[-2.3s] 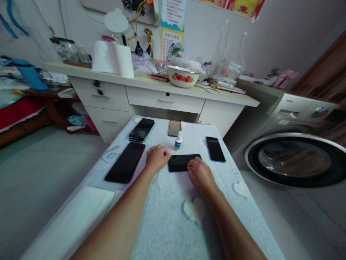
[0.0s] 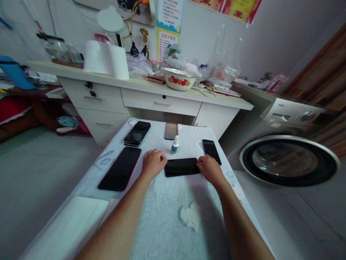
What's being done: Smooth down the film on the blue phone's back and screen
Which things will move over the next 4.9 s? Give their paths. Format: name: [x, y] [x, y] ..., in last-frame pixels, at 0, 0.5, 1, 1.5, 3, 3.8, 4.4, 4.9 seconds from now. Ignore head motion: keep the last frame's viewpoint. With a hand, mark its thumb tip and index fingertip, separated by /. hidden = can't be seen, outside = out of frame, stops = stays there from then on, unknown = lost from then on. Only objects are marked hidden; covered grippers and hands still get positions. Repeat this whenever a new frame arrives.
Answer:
right hand: [200, 163]/[198, 165] [197, 158]/[195, 159] [188, 159]/[185, 161] [194, 158]/[192, 159] [183, 163]/[181, 164] [192, 161]/[190, 162] [187, 164]/[185, 166] [179, 169]/[177, 170]

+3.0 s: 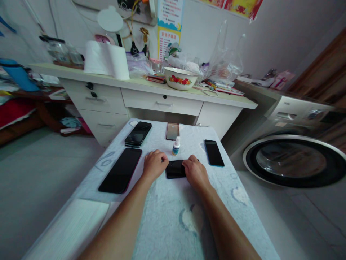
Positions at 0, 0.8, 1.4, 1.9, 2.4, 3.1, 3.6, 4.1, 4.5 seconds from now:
small orange smoothing pad: hidden hidden hidden [179, 171] [198, 166] [196, 170] [194, 173] [201, 172] [202, 174]
right hand: [185, 164]/[182, 165] [194, 162]/[192, 163] [189, 165]/[186, 167] [180, 170]/[178, 172] [200, 165]/[198, 167] [182, 173]/[180, 174] [196, 172]/[194, 173] [204, 171]/[202, 172] [208, 175]/[206, 174]

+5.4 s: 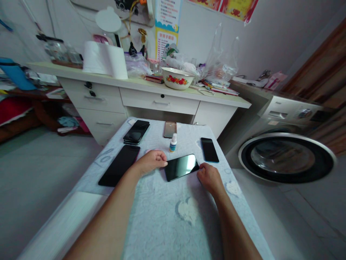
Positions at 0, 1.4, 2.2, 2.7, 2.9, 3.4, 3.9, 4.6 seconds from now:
black-screened smartphone with blue edge: [182, 167] [191, 169] [204, 155] [212, 151] stops
small orange smoothing pad: [199, 173] [211, 174] [210, 178] [219, 169] [220, 167] [219, 168] [217, 168] hidden
left hand: [167, 165]/[165, 163] [176, 168]/[178, 165] [196, 164]/[194, 160] [208, 156]/[206, 152] [209, 156]/[206, 152] [209, 161]/[206, 155] [207, 163]/[204, 159] [206, 162]/[204, 159]
right hand: [201, 172]/[199, 168] [208, 165]/[208, 171] [208, 169]/[205, 162] [219, 162]/[217, 155] [219, 160]/[217, 155] [219, 161]/[217, 157] stops

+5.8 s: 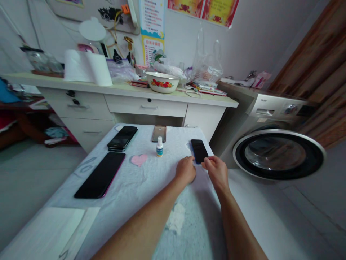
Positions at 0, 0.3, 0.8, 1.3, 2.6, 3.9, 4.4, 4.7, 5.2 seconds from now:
large black smartphone: [101, 174] [101, 174] [102, 173] [104, 173] [166, 173] [166, 178] stops
small orange smoothing pad: [204, 165] [189, 171] [185, 169] [185, 169] [185, 169] [186, 172] hidden hidden hidden
left hand: [192, 167]/[195, 160] [177, 167]/[179, 164] [122, 167]/[110, 162] [118, 169]/[107, 162] [168, 182]/[170, 165] [150, 195]/[152, 175] [152, 194]/[152, 175] [153, 193]/[153, 173] [152, 193]/[154, 172]
right hand: [206, 159]/[205, 161] [190, 170]/[190, 167] [186, 169]/[187, 168] [186, 168]/[187, 168] [186, 168]/[185, 168] [187, 171]/[187, 173] [185, 161]/[183, 163] [185, 162]/[183, 164] [181, 162]/[179, 165]

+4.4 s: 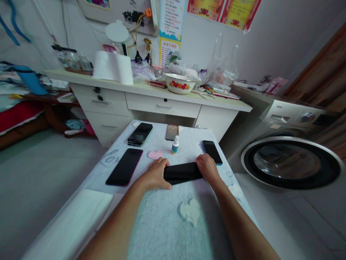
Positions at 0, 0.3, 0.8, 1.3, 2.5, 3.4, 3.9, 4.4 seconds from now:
left hand: [169, 188]/[169, 170] [169, 187]/[169, 169] [169, 187]/[170, 168] [167, 187]/[167, 168] [166, 186]/[166, 168] [165, 186]/[166, 165] [166, 188]/[165, 159] [162, 187]/[161, 167]
right hand: [198, 160]/[196, 162] [198, 161]/[196, 163] [194, 161]/[192, 164] [194, 161]/[191, 164] [189, 163]/[186, 165] [178, 165]/[176, 168] [170, 166]/[168, 168] [167, 166]/[163, 168]

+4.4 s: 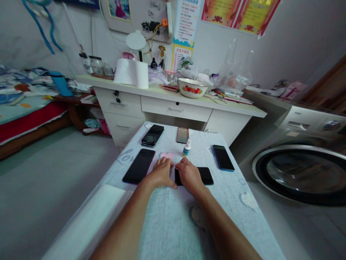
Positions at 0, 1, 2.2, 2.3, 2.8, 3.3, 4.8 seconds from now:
small orange smoothing pad: hidden [185, 175] [186, 169] [184, 169] [186, 169] [189, 168] hidden
right hand: [179, 168]/[175, 170] [188, 176]/[183, 176] [188, 169]/[185, 170] [186, 169]/[183, 170] [180, 172]/[176, 172] [192, 170]/[188, 170] [183, 170]/[178, 169]

